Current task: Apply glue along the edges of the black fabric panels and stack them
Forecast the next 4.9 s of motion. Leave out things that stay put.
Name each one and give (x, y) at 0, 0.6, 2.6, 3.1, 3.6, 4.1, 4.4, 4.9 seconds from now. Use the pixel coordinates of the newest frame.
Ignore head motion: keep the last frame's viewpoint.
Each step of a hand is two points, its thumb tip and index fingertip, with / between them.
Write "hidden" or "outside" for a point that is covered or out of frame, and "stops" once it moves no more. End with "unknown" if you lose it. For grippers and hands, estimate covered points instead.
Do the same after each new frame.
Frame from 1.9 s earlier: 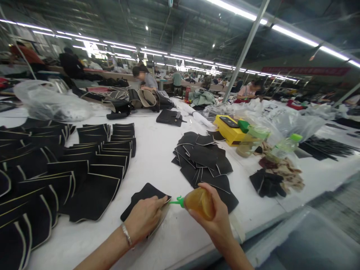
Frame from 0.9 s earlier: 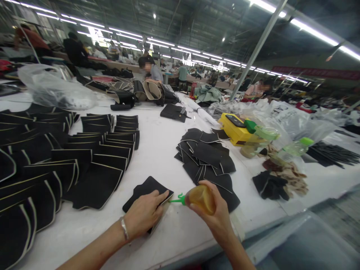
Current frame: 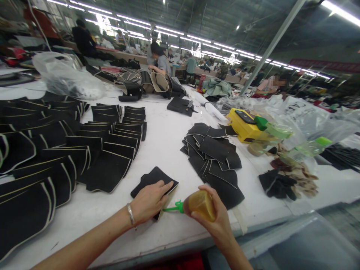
glue squeeze bottle with green nozzle: (199, 205) (202, 201) hidden hidden (339, 231) outside outside (269, 212)
black fabric panel: (154, 187) (153, 186) (116, 185) (101, 183) (107, 176) stops
black fabric panel: (226, 188) (226, 188) (226, 188) (226, 188) (226, 188) (228, 189) (203, 184) (162, 188)
left hand: (167, 192)/(174, 183) (167, 193)/(173, 183) (95, 195)/(82, 204) (83, 200)/(80, 202) (183, 217)/(182, 208) (218, 199)/(225, 189) (197, 172)/(204, 178) (172, 212)/(180, 202)
right hand: (192, 213)/(199, 190) (196, 206)/(204, 185) unknown

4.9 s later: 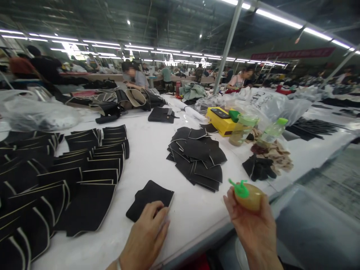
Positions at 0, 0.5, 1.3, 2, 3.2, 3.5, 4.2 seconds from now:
glue squeeze bottle with green nozzle: (249, 197) (229, 194) (199, 196) (192, 196) (187, 210) (186, 211) (194, 198)
left hand: (165, 224)/(172, 211) (158, 218)/(162, 200) (159, 203)/(167, 195) (159, 205)/(166, 195) stops
right hand: (264, 193)/(247, 185) (236, 193)/(230, 183) (193, 202)/(201, 181) (185, 200)/(192, 180) (183, 212)/(188, 190) (181, 218)/(187, 194) (188, 204)/(195, 184)

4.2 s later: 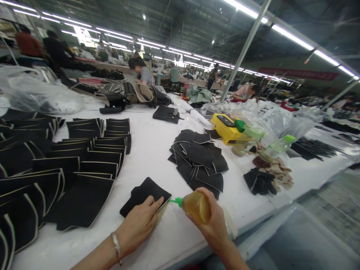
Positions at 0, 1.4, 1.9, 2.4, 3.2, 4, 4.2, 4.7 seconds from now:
glue squeeze bottle with green nozzle: (196, 206) hidden hidden (313, 215) (340, 244) (310, 236) (288, 222) (244, 208)
black fabric panel: (145, 199) (105, 219) (36, 230) (75, 219) stops
black fabric panel: (199, 154) (199, 154) (199, 154) (199, 154) (199, 154) (192, 198) (170, 203) (168, 200)
left hand: (156, 210)/(164, 198) (100, 213)/(93, 218) (51, 246)/(41, 254) (172, 221)/(171, 212) (195, 173)/(192, 166) (176, 186)/(182, 188) (157, 185)/(166, 189) (159, 227)/(179, 219)

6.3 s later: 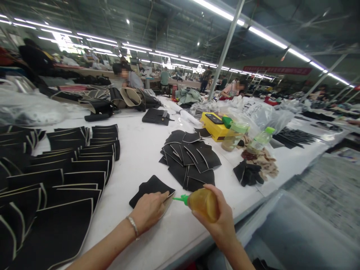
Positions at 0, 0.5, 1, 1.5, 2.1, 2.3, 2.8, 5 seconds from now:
glue squeeze bottle with green nozzle: (202, 203) (196, 201) (200, 193) (194, 204) (189, 214) (195, 204) (197, 202) (228, 180)
black fabric panel: (152, 195) (151, 194) (151, 194) (151, 195) (152, 196) (152, 195) (151, 195) (48, 260)
left hand: (160, 201)/(169, 195) (162, 201)/(170, 193) (162, 203)/(169, 193) (162, 202)/(169, 194) (162, 204)/(168, 194) (162, 203)/(168, 194) (162, 202)/(168, 195) (12, 264)/(19, 243)
right hand: (195, 208)/(205, 187) (188, 205)/(196, 184) (192, 199)/(200, 181) (189, 207)/(195, 188) (185, 217)/(191, 194) (189, 208)/(196, 189) (193, 205)/(199, 187) (239, 175)/(218, 166)

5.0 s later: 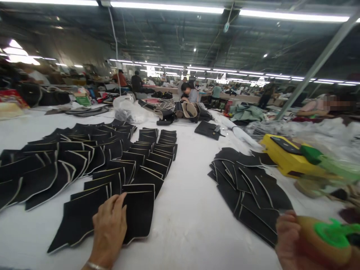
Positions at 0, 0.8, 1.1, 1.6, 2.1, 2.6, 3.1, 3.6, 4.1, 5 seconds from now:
glue squeeze bottle with green nozzle: (321, 241) hidden outside outside (322, 267) outside outside outside (297, 254) (251, 227)
black fabric panel: (262, 217) (268, 222) (272, 227) (216, 226) (215, 228) (217, 226) (214, 224) (213, 219) (202, 200) (200, 199)
left hand: (123, 205)/(126, 194) (250, 220)/(244, 211) (240, 213)/(235, 213) (233, 232)/(233, 227) (272, 248)/(257, 221) (207, 236)/(212, 223) (204, 242)/(211, 229) (208, 240)/(211, 229) (205, 210)/(209, 210) (208, 209)/(213, 205)

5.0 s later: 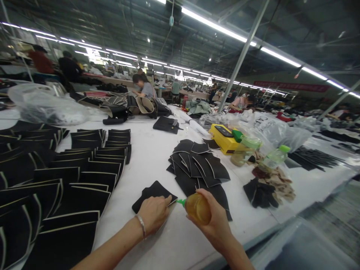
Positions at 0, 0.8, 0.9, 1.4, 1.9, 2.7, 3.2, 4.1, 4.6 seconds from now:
glue squeeze bottle with green nozzle: (197, 208) (198, 209) (197, 210) (195, 218) (197, 218) (199, 214) (199, 215) (231, 187) hidden
black fabric panel: (154, 199) (154, 200) (154, 200) (154, 201) (154, 201) (154, 200) (153, 200) (158, 180) (150, 140)
left hand: (165, 205)/(172, 198) (165, 208)/(172, 197) (165, 208)/(172, 198) (164, 208)/(172, 197) (164, 208)/(171, 197) (164, 208)/(172, 198) (164, 209)/(172, 197) (151, 166)/(149, 167) (146, 136)/(144, 138)
right hand: (189, 214)/(196, 192) (191, 213)/(197, 194) (191, 214)/(197, 194) (189, 226)/(194, 202) (191, 226)/(195, 202) (193, 221)/(198, 199) (200, 218)/(202, 200) (237, 187)/(220, 178) unknown

